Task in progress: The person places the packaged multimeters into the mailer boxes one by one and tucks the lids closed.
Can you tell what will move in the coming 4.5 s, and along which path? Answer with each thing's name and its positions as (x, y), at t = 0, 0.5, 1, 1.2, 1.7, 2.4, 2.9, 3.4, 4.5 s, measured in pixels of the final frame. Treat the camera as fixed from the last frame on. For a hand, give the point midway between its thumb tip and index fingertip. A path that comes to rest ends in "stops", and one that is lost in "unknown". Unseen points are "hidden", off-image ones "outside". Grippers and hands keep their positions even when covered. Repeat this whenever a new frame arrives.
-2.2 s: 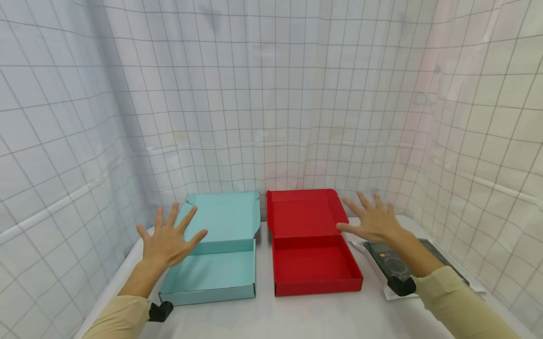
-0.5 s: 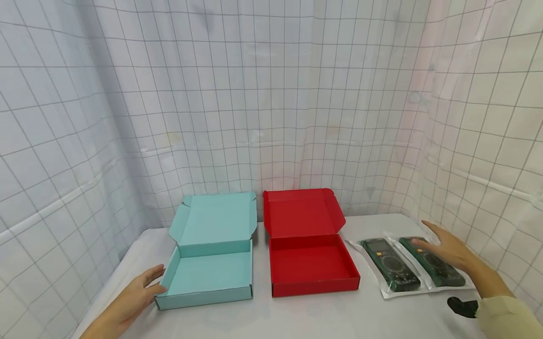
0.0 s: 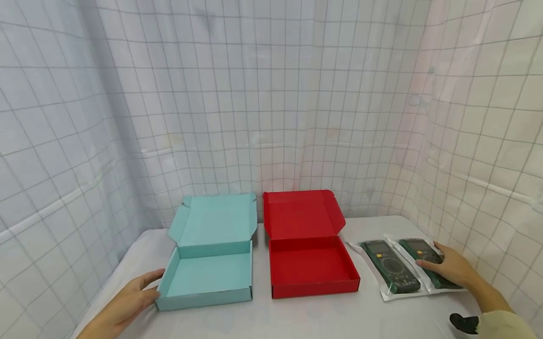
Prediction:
green multimeter in plastic bag: (430, 264) (430, 264) (432, 261) (431, 257) (416, 241) (380, 223) (349, 222) (323, 220) (276, 234)
right hand: (417, 250) (419, 260) (423, 258) (424, 253) (407, 238) (372, 222) (341, 221) (314, 222) (269, 234)

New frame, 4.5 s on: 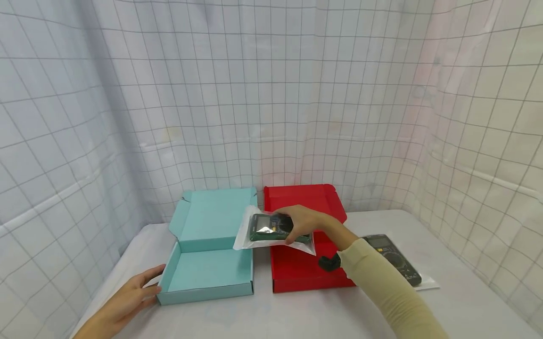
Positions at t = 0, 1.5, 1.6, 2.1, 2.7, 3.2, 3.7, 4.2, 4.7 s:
green multimeter in plastic bag: (278, 230) (218, 259) (217, 262) (214, 268) stops
left hand: (157, 277) (158, 278) (158, 278) (157, 278) (156, 278) (154, 271) (153, 236) (160, 218) (167, 221)
right hand: (270, 229) (211, 257) (208, 258) (204, 266) (203, 266) (206, 256) (222, 231) (236, 211) (240, 207)

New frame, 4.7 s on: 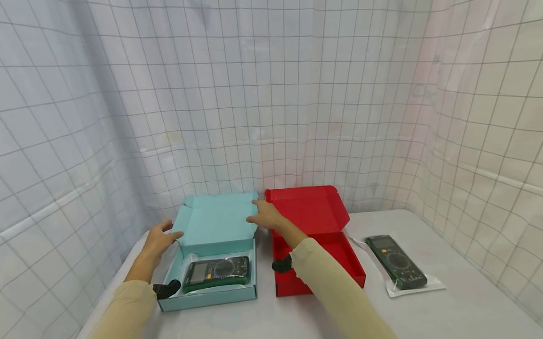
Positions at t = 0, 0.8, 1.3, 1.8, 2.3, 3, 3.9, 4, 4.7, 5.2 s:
light blue mailer box: (213, 260) (213, 256) (213, 254) (212, 252) (211, 250) (210, 250) (207, 256) (206, 257) (206, 264) (205, 273)
left hand: (169, 225) (173, 226) (171, 227) (171, 230) (170, 234) (168, 238) (165, 247) (165, 248) (164, 251) (154, 245)
right hand: (241, 210) (241, 213) (241, 213) (241, 216) (241, 217) (240, 221) (238, 232) (238, 233) (240, 240) (242, 236)

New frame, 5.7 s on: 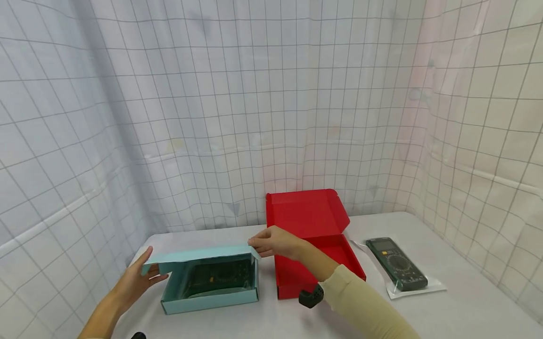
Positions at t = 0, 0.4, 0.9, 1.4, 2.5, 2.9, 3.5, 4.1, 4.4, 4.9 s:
left hand: (155, 250) (161, 265) (163, 266) (163, 271) (166, 278) (166, 280) (160, 291) (155, 309) stops
right hand: (241, 242) (242, 251) (243, 258) (243, 267) (239, 274) stops

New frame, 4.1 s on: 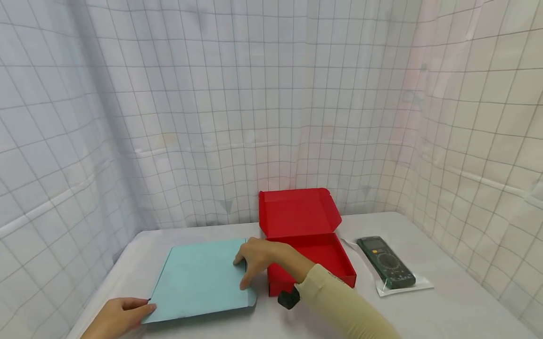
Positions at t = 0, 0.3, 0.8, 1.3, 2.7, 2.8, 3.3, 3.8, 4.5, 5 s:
left hand: (143, 306) (143, 307) (144, 307) (147, 298) (176, 294) (175, 294) (174, 296) (173, 296) (172, 297) (150, 293)
right hand: (228, 275) (229, 275) (229, 275) (234, 272) (247, 299) (245, 301) (238, 298) (237, 299) (237, 298) (235, 294)

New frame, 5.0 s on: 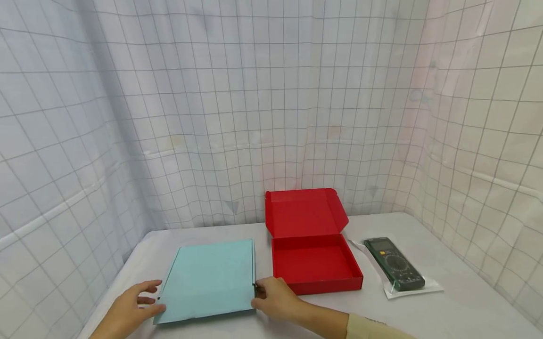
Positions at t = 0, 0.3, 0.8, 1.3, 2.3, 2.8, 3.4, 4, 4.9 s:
light blue mailer box: (210, 281) (209, 281) (209, 280) (209, 280) (210, 276) (209, 276) (202, 268) (196, 262) (196, 261)
left hand: (158, 293) (152, 301) (152, 302) (155, 305) (155, 306) (154, 307) (149, 295) unknown
right hand: (242, 294) (242, 295) (242, 296) (244, 298) (244, 292) (244, 291) (234, 283) (226, 274) (226, 265)

